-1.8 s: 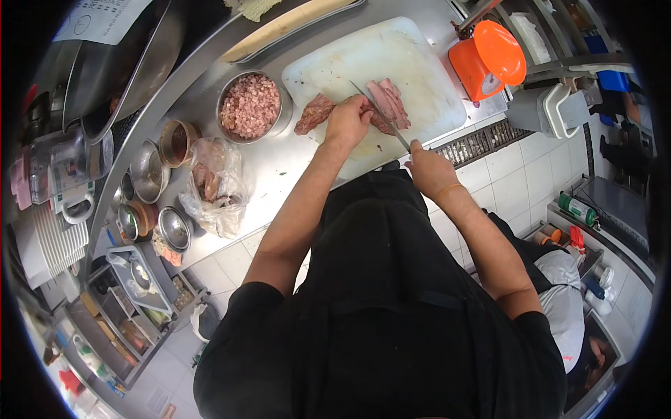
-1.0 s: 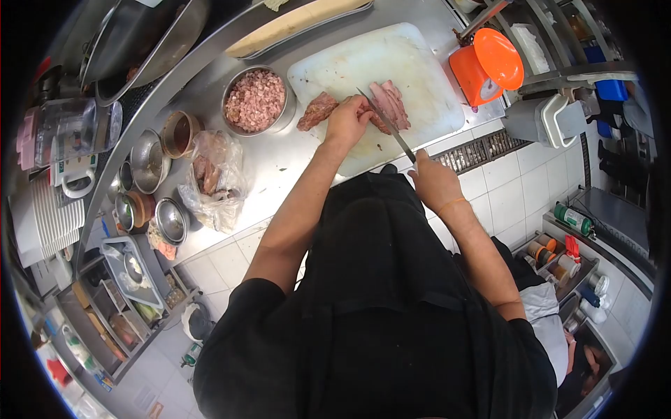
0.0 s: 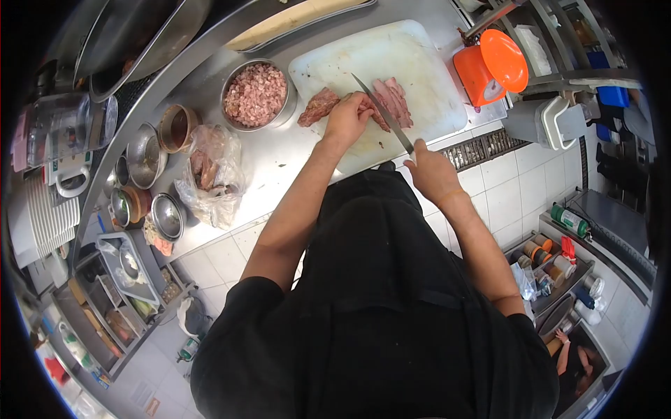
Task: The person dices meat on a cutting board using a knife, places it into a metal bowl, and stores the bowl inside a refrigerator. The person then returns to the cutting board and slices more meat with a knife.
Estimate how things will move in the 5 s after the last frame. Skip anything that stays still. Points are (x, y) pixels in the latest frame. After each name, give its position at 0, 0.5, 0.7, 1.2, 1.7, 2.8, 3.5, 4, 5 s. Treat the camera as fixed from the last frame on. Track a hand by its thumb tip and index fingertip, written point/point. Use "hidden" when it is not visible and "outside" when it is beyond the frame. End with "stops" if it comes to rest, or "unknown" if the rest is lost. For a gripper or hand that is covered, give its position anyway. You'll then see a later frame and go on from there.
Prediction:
long kitchen knife: (396, 128) (396, 132) (389, 125) (379, 109) (407, 138) (399, 163) (411, 152) (404, 158) (403, 148)
dark marbled meat portion: (377, 116) (378, 115) (377, 115) (375, 111) (378, 113) (363, 126) (376, 125) stops
left hand: (370, 112)/(367, 103) (369, 112)/(366, 103) (368, 110)/(365, 103) (367, 114)/(366, 104) (370, 118)/(368, 95) (362, 124)/(353, 105) (361, 119)/(377, 100) (370, 126)/(374, 106) (368, 114)/(364, 108)
right hand: (408, 164)/(420, 154) (407, 165)/(418, 156) (401, 158)/(411, 149) (388, 138)/(400, 127) (414, 174)/(427, 168) (408, 192)/(419, 182) (419, 187)/(431, 182) (411, 187)/(423, 184) (413, 181)/(424, 174)

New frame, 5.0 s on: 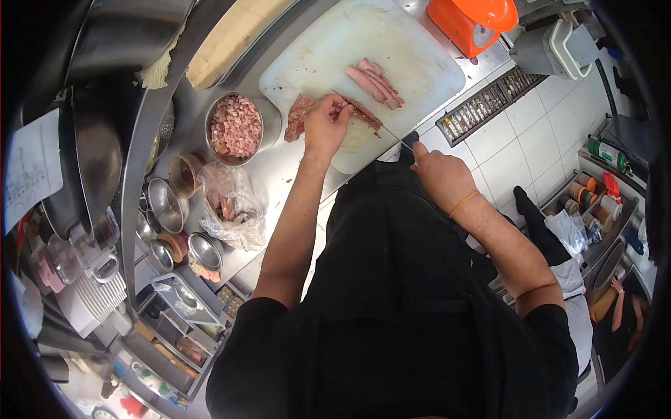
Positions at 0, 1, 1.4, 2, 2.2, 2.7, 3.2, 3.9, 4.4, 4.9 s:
long kitchen knife: (395, 136) (384, 132) (362, 114) (384, 137) (387, 141) (378, 130) (373, 126) (412, 129) (420, 159) (379, 120)
left hand: (350, 108)/(344, 103) (347, 110)/(342, 105) (346, 111)/(343, 105) (344, 114)/(338, 108) (345, 113)/(339, 106) (343, 113)/(338, 107) (343, 112)/(338, 108) (342, 116)/(352, 96) (356, 127)/(363, 106) (356, 128)/(346, 111)
right hand: (415, 169)/(426, 158) (411, 167)/(418, 156) (388, 149)/(395, 140) (405, 171)/(415, 158) (408, 175)/(420, 163) (404, 164)/(411, 152) (394, 159)/(404, 147) (423, 163)/(437, 151) (427, 194)/(444, 185) (395, 156)/(409, 144)

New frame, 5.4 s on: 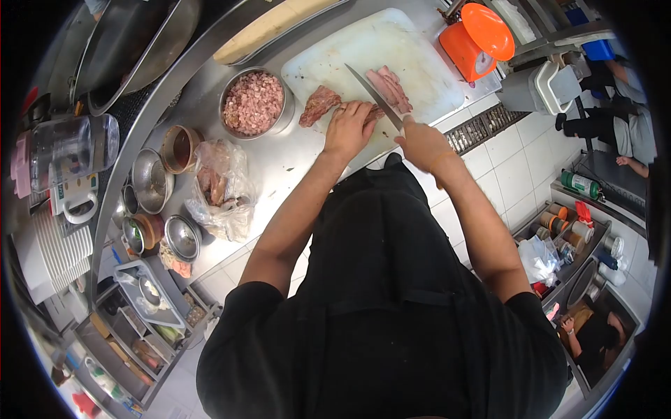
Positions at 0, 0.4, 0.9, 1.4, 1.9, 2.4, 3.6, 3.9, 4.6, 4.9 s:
long kitchen knife: (387, 110) (381, 105) (381, 109) (374, 106) (368, 100) (361, 104) (354, 107) (361, 111) (366, 131) (357, 110)
thick reddish-brown meat chunk: (318, 106) (318, 106) (318, 106) (318, 106) (318, 106) (318, 106) (318, 106) (320, 98) (311, 90) (311, 90)
left hand: (373, 121)/(370, 108) (371, 121)/(370, 110) (367, 122)/(368, 112) (365, 123)/(365, 112) (364, 123)/(362, 111) (359, 123)/(356, 112) (351, 122)/(352, 116) (327, 108)/(323, 92) (349, 121)/(349, 118) (349, 120)/(350, 114)
right hand: (399, 139)/(410, 130) (392, 134)/(401, 124) (390, 137)/(400, 127) (385, 133)/(394, 122) (378, 130)/(389, 120) (373, 138)/(382, 129) (364, 140)/(375, 131) (369, 138)/(382, 126) (378, 167)/(389, 160) (368, 140)/(377, 131)

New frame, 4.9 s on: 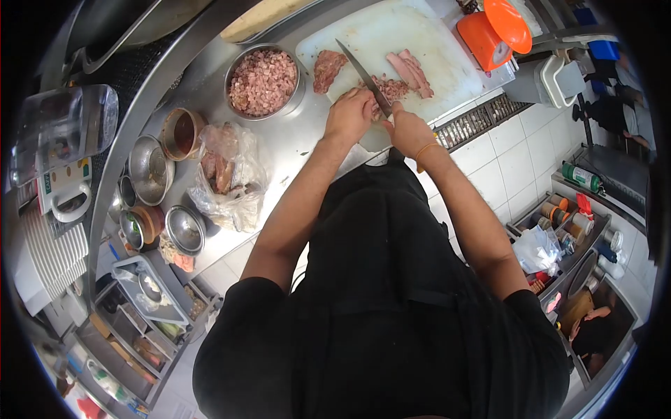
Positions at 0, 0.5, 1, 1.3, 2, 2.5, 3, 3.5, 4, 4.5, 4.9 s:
long kitchen knife: (376, 92) (374, 102) (373, 109) (377, 103) (419, 119) (421, 133) (416, 135) (384, 132) (334, 113) (409, 103) (455, 113)
dark marbled meat portion: (385, 92) (383, 94) (381, 95) (383, 95) (381, 93) (392, 91) (394, 91) (380, 87) (294, 70) (259, 80) hidden
left hand: (370, 101)/(370, 96) (364, 103)/(365, 100) (361, 104)/(363, 102) (360, 106)/(361, 103) (371, 110)/(364, 103) (409, 93)/(389, 67) (410, 98)/(400, 71) (385, 91)/(384, 81) (307, 54)/(299, 46) (303, 59)/(269, 46) (390, 59)/(404, 40)
right hand: (388, 123)/(397, 115) (382, 137)/(394, 131) (382, 146)/(393, 138) (384, 134)/(396, 124) (426, 156)/(437, 145) (431, 170)/(439, 165) (414, 161)/(419, 163) (376, 151)/(388, 149) (332, 137)/(346, 126) (412, 140)/(424, 135) (457, 146)/(465, 143)

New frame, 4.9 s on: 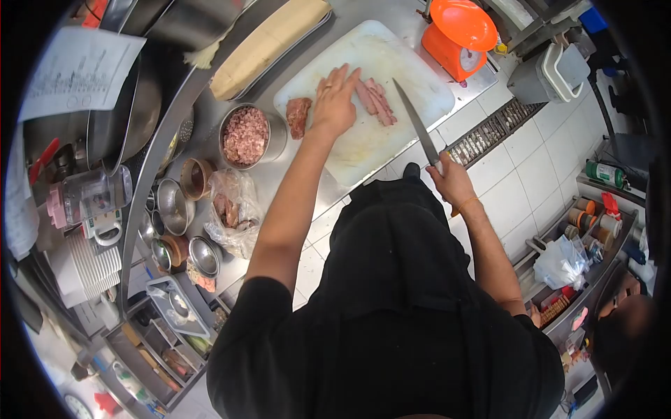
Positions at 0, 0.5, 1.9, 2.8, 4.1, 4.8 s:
long kitchen knife: (424, 136) (426, 134) (386, 132) (375, 120) (366, 126) (350, 111)
bunch of pink meat strips: (375, 101) (378, 106) (366, 125) (366, 125) (363, 121) (359, 115)
left hand: (346, 98)/(355, 76) (372, 113)/(375, 85) (349, 118)/(348, 110) (350, 115)/(347, 108) (344, 116)/(342, 111) (342, 118)/(342, 112)
right hand: (429, 169)/(440, 165) (440, 162)/(447, 153) (409, 160)/(418, 147) (393, 144)/(403, 134) (381, 154)/(390, 141) (362, 139)/(372, 129)

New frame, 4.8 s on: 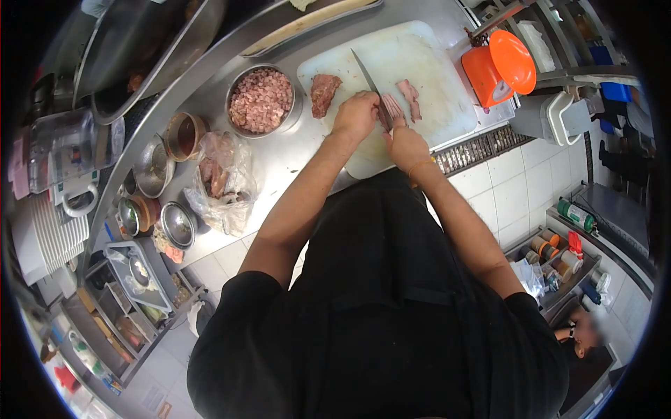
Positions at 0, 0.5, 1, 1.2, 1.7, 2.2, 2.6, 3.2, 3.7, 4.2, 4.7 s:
long kitchen knife: (381, 105) (440, 120) (430, 130) (432, 130) (430, 137) (446, 122) (452, 130) (431, 130) (426, 108) (430, 112) (413, 92)
bunch of pink meat strips: (390, 111) (396, 119) (403, 124) (401, 121) (397, 120) stops
single pink meat strip: (409, 98) (409, 98) (413, 108) (413, 108) (411, 108) (426, 103) (425, 98) (408, 104) stops
left hand: (372, 110)/(374, 104) (394, 94)/(397, 76) (407, 105)/(411, 86) (408, 105)/(413, 90) (410, 100)/(409, 90) (419, 90)/(421, 84) (409, 89)/(413, 85) (395, 94)/(401, 85) (402, 94)/(404, 80) (400, 87)/(400, 82) (401, 86)/(402, 81)
right hand: (387, 136)/(397, 128) (438, 146)/(453, 141) (431, 157)/(442, 153) (435, 160)/(444, 156) (431, 169)/(438, 157) (451, 155)/(461, 148) (450, 160)/(462, 157) (434, 163)/(447, 155) (433, 141)/(443, 132) (436, 143)/(447, 135) (420, 124)/(430, 117)

